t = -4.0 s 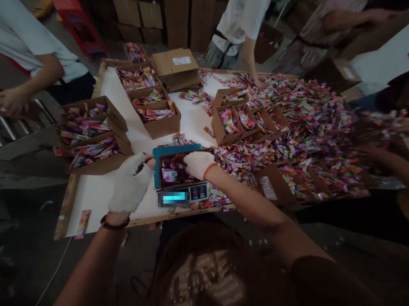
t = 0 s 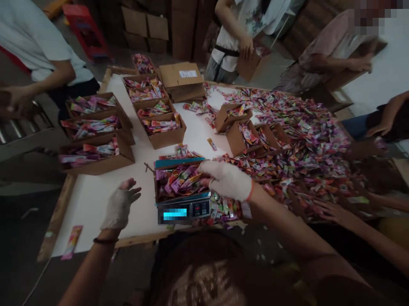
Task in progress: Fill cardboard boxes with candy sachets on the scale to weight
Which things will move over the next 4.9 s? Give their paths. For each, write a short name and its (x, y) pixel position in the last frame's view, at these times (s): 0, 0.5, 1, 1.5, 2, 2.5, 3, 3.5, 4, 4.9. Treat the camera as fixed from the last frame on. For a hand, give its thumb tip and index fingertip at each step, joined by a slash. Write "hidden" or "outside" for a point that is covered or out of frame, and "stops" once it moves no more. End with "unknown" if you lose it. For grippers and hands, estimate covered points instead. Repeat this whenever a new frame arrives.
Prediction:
cardboard box of candy sachets: (181, 180) (183, 183) (183, 183) (183, 183) (183, 183) (183, 182) (170, 180) (136, 172) (100, 163) (99, 167)
cardboard box of candy sachets: (280, 204) (280, 204) (280, 204) (280, 204) (280, 204) (280, 204) (280, 204) (256, 199) (224, 173) (182, 174)
handful of candy sachets: hidden hidden (216, 159) (192, 167) hidden hidden hidden hidden hidden hidden
left hand: (132, 180)/(133, 181) (122, 197)/(126, 195) (137, 192)/(138, 189) (143, 171)/(142, 168) (140, 178)/(143, 177) (152, 172)/(153, 174) (157, 190)/(150, 189) unknown
right hand: (202, 180)/(193, 174) (182, 180)/(169, 181) (220, 159)/(207, 160) (204, 174)/(199, 176) (185, 178)/(176, 176) (183, 182)/(173, 181) (239, 166)/(239, 157) (247, 198)/(250, 190) (230, 189)/(222, 182) (196, 164)/(186, 160)

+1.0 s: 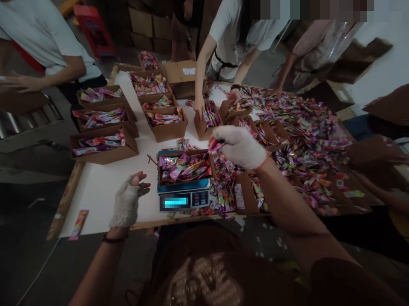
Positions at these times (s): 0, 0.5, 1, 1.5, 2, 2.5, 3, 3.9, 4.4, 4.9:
cardboard box of candy sachets: (185, 167) (185, 167) (185, 167) (183, 167) (171, 167) (140, 158) (107, 148) (106, 154) stops
cardboard box of candy sachets: (251, 193) (251, 193) (251, 193) (251, 193) (251, 193) (253, 189) (221, 159) (182, 160) stops
handful of candy sachets: (215, 145) (192, 155) hidden hidden hidden hidden hidden hidden hidden hidden
left hand: (141, 173)/(142, 174) (147, 152)/(146, 153) (144, 161)/(147, 162) (155, 157)/(155, 161) (159, 174)/(153, 174) unknown
right hand: (219, 145)/(206, 146) (204, 162)/(199, 164) (185, 165)/(177, 164) (183, 169)/(174, 168) (237, 155)/(238, 148) (244, 189)/(248, 182) (227, 175)/(220, 170) (196, 151)/(186, 148) (198, 158)/(192, 151) (220, 185)/(224, 181)

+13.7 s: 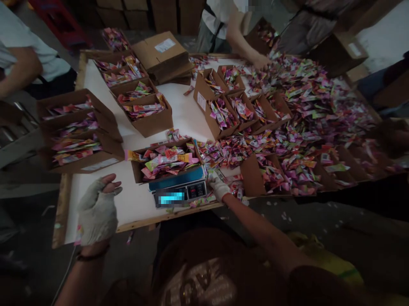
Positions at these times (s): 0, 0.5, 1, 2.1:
cardboard box of candy sachets: (261, 176) (261, 176) (261, 176) (162, 153)
handful of candy sachets: hidden (222, 155) (167, 151) hidden
left hand: (115, 183)/(113, 176) (126, 167)/(124, 161) (124, 170)/(122, 164) unknown

